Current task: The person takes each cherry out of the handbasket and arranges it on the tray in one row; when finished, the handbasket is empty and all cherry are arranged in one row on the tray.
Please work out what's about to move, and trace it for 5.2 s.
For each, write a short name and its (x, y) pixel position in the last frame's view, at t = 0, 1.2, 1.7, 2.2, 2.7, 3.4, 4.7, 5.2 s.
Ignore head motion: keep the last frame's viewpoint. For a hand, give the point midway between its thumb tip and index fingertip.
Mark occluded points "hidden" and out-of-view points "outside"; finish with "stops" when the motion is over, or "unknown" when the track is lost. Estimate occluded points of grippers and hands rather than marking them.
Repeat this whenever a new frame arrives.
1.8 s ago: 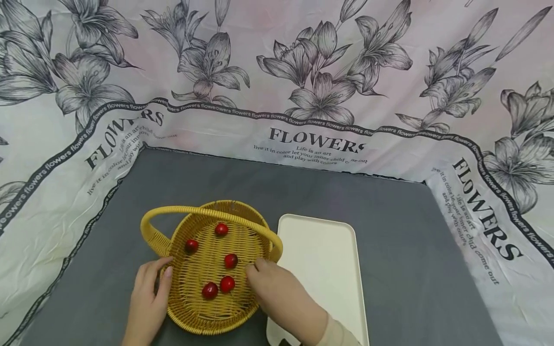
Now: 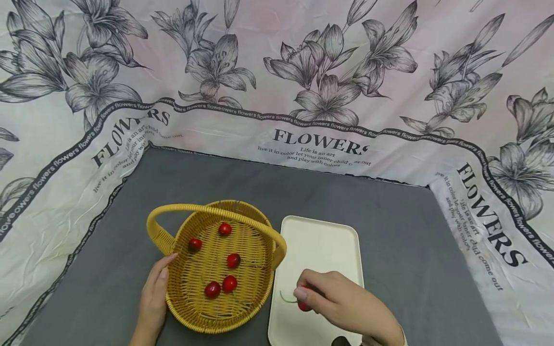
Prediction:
red cherry: (304, 304) (295, 227) stops
red cherry: (233, 260) (233, 260) (233, 260) (233, 260) (233, 260) hidden (312, 249) (296, 246)
right hand: (304, 297) (294, 228) (295, 226) (307, 231) (240, 289) (237, 265) (311, 251) (298, 249)

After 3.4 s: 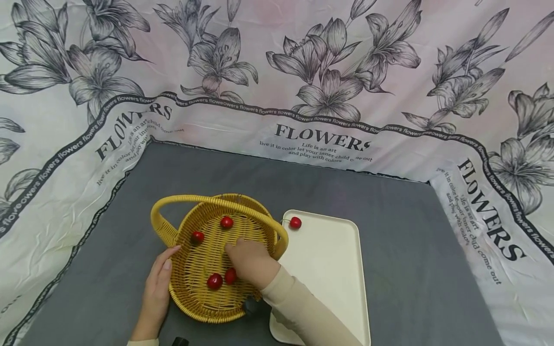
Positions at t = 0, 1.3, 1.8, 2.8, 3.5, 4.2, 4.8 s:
red cherry: hidden (314, 243) (297, 241) stops
red cherry: (226, 222) (226, 222) (226, 222) (226, 222) (226, 222) (219, 232) (212, 242)
right hand: (240, 259) (313, 245) (300, 243) (302, 241) (269, 256) (230, 220) (219, 245)

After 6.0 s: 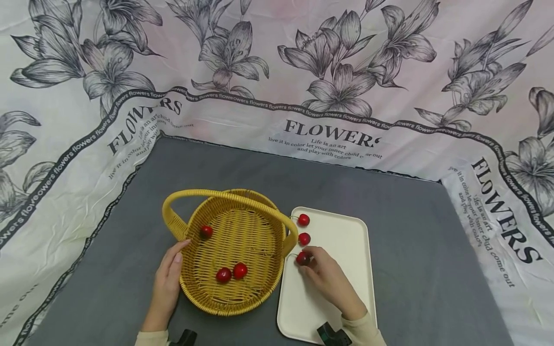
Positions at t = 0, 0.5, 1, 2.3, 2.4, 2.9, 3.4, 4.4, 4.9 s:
red cherry: (206, 232) (206, 232) (206, 232) hidden hidden hidden (314, 281) (304, 278) (305, 278)
right hand: (305, 259) (307, 258) (308, 259) (206, 240) (209, 237) (230, 271) (305, 286) (308, 276) (317, 272)

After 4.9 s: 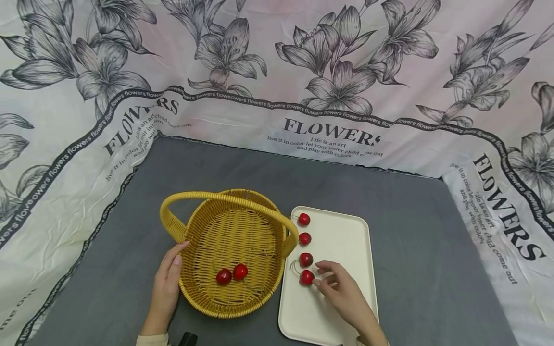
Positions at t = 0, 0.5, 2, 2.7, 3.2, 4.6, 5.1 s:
red cherry: (240, 272) (240, 272) (246, 272) (310, 309) (309, 324) hidden hidden
right hand: (317, 272) (300, 266) (249, 274) (307, 308) (308, 326) (255, 304) (225, 287)

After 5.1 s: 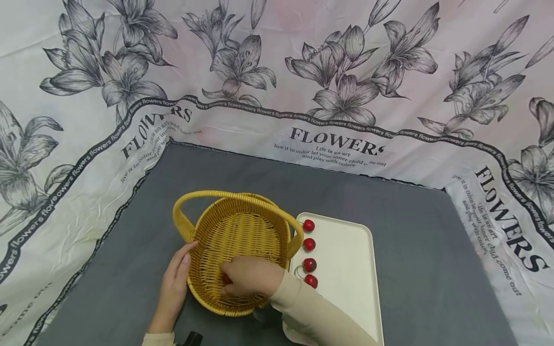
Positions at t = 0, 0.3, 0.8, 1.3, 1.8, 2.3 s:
dark red cherry: (227, 279) (234, 280) (249, 284) (321, 290) (315, 301) (313, 305)
right hand: (232, 288) (233, 288) (247, 290) (315, 293) (314, 302) (310, 307)

